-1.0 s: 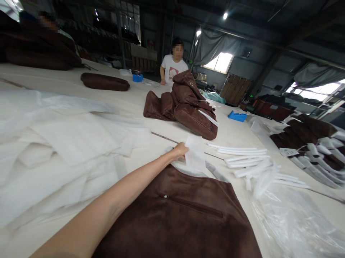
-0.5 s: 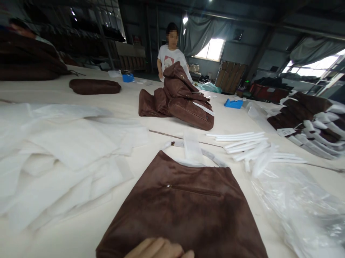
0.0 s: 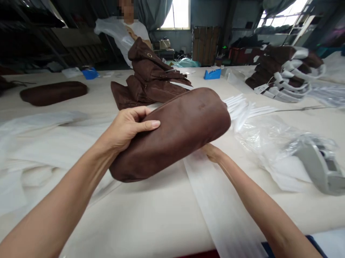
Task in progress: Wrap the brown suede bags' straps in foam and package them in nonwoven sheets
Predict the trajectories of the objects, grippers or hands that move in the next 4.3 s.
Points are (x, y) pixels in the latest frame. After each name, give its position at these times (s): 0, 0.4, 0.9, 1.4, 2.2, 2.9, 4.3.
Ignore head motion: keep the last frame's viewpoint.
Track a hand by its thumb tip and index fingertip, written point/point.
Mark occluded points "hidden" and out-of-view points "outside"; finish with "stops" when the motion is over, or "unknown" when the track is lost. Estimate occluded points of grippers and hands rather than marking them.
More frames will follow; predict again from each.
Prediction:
brown suede bag: (171, 135) (171, 137) (191, 157) (192, 162) (193, 161) stops
long white nonwoven strip: (213, 193) (215, 213) (198, 232) (195, 228) stops
left hand: (162, 123)/(154, 123) (166, 127)/(158, 125) (192, 154)/(191, 151) (182, 192)/(183, 170) (177, 184)/(177, 180) (159, 183)/(163, 182) (148, 197)/(162, 189)
right hand: (193, 146)/(194, 147) (194, 190)/(191, 170) (167, 194)/(165, 178) (212, 217)/(203, 203) (218, 175)/(220, 173) (230, 174)/(226, 170) (222, 181)/(202, 186)

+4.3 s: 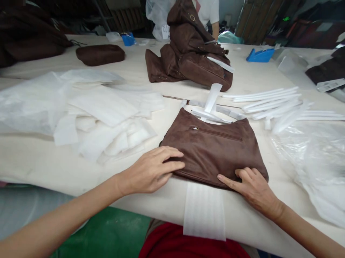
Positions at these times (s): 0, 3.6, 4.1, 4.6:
brown suede bag: (213, 150) (199, 149) stops
white nonwoven sheet: (97, 106) (97, 106) (86, 107) (161, 88)
right hand: (241, 179)/(219, 176) (173, 142)/(166, 124) (104, 120)/(107, 120) (201, 116)/(203, 116)

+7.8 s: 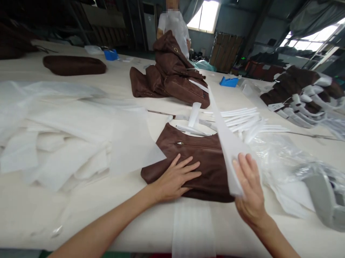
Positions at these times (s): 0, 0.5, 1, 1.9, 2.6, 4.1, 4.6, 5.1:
brown suede bag: (191, 163) (201, 155) (194, 154) (201, 157) (201, 163) (196, 149) stops
white nonwoven sheet: (193, 169) (182, 190) (188, 190) (192, 194) stops
white nonwoven sheet: (134, 140) (134, 140) (134, 140) (134, 140) (134, 140) hidden (143, 109) (143, 109)
white foam tube: hidden hidden hidden hidden hidden hidden (261, 119) (270, 121)
left hand: (188, 184)/(200, 173) (194, 171)/(195, 165) (188, 171)/(195, 163) (174, 174)/(182, 173) (183, 186)/(200, 180) unknown

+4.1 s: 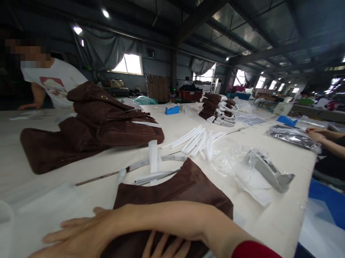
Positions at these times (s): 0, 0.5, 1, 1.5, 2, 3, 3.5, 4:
brown suede bag: (172, 201) (172, 201) (172, 201) (172, 201) (177, 211) (182, 218) stops
white foam tube: hidden (212, 138) (218, 138) outside (206, 254) hidden hidden hidden

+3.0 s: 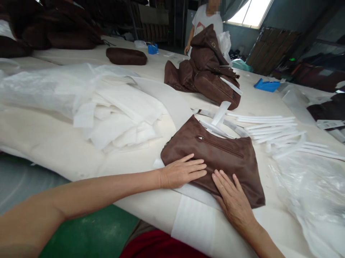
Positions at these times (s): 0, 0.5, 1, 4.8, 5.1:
long white nonwoven strip: (194, 224) (194, 224) (194, 224) (218, 110) (226, 116)
left hand: (194, 175)/(207, 173) (190, 169)/(200, 170) (197, 179)/(212, 171) (203, 175)/(214, 175) (203, 184)/(215, 174)
right hand: (221, 191)/(214, 175) (227, 191)/(215, 179) (222, 196)/(207, 183) (224, 102)/(227, 100) (234, 126)/(227, 122)

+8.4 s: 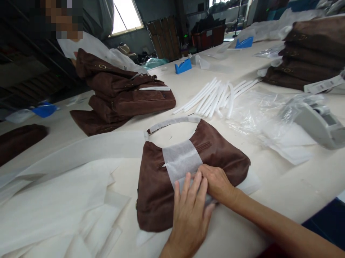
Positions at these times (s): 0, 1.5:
long white nonwoven strip: (184, 168) (180, 153)
right hand: (197, 175)/(201, 180) (344, 106)/(338, 108)

